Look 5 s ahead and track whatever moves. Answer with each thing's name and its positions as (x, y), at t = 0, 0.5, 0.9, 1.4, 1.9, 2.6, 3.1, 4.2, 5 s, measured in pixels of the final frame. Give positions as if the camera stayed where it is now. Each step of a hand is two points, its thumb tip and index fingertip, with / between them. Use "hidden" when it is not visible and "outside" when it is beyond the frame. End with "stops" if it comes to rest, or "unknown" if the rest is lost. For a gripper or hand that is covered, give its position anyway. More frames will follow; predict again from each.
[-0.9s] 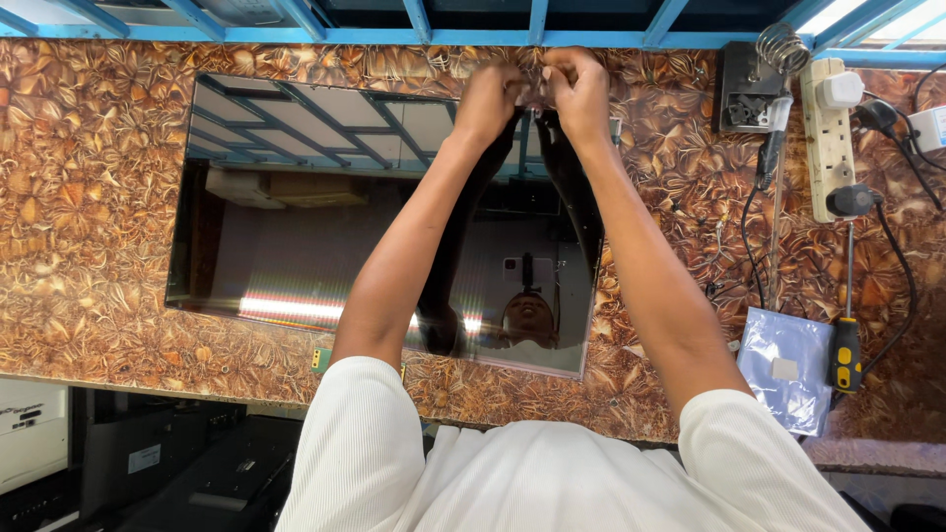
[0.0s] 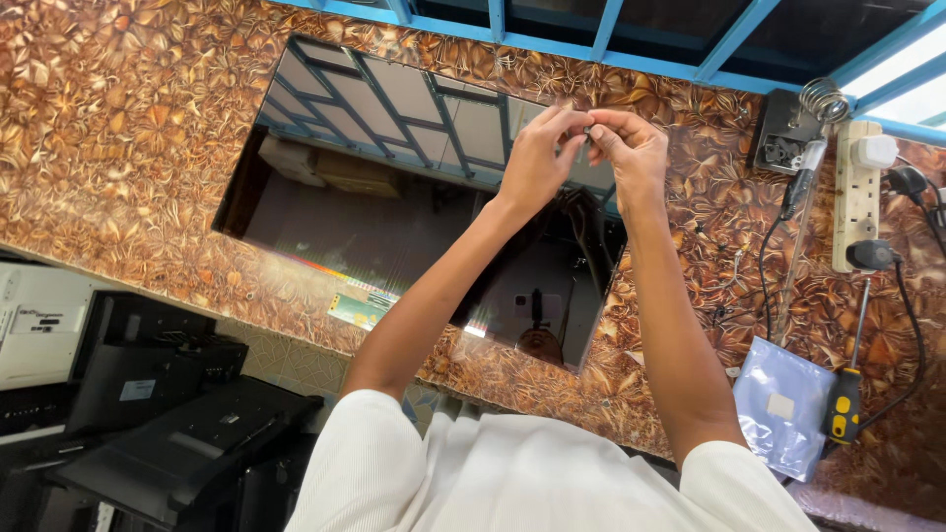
thin strip of clear tape: (588, 133) hidden hidden hidden (592, 116) (583, 120) (570, 115) (584, 119) (587, 120)
left hand: (580, 134)/(593, 120) (526, 272)/(538, 268) (297, 300)/(311, 293) (248, 275)/(255, 269) (239, 213)/(240, 205) (456, 138)/(470, 139) (529, 112)/(538, 116) (580, 120)/(572, 112) (585, 117)/(573, 109)
right hand: (592, 125)/(592, 114) (691, 123)/(685, 122) unknown

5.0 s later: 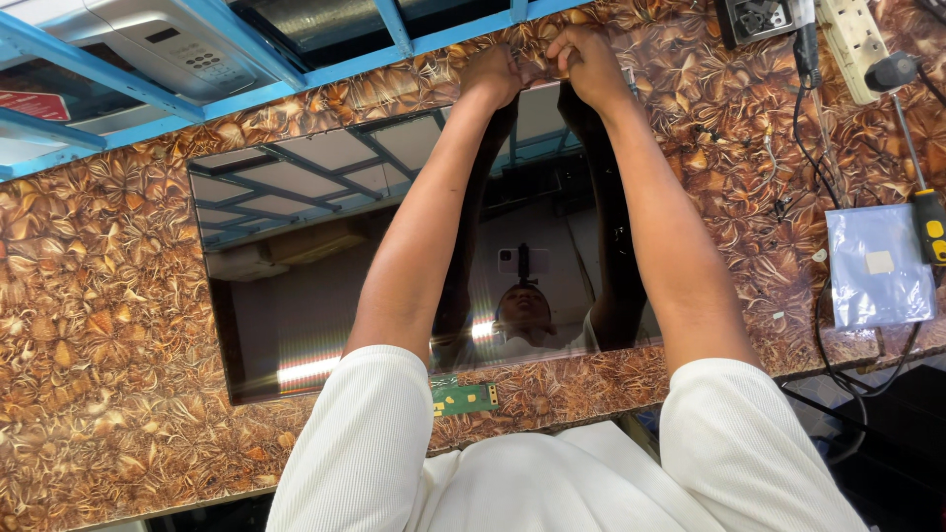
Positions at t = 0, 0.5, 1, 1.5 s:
left hand: (531, 76)/(514, 75) (537, 79)/(513, 42) stops
right hand: (577, 52)/(551, 57) (538, 74)/(536, 63) stops

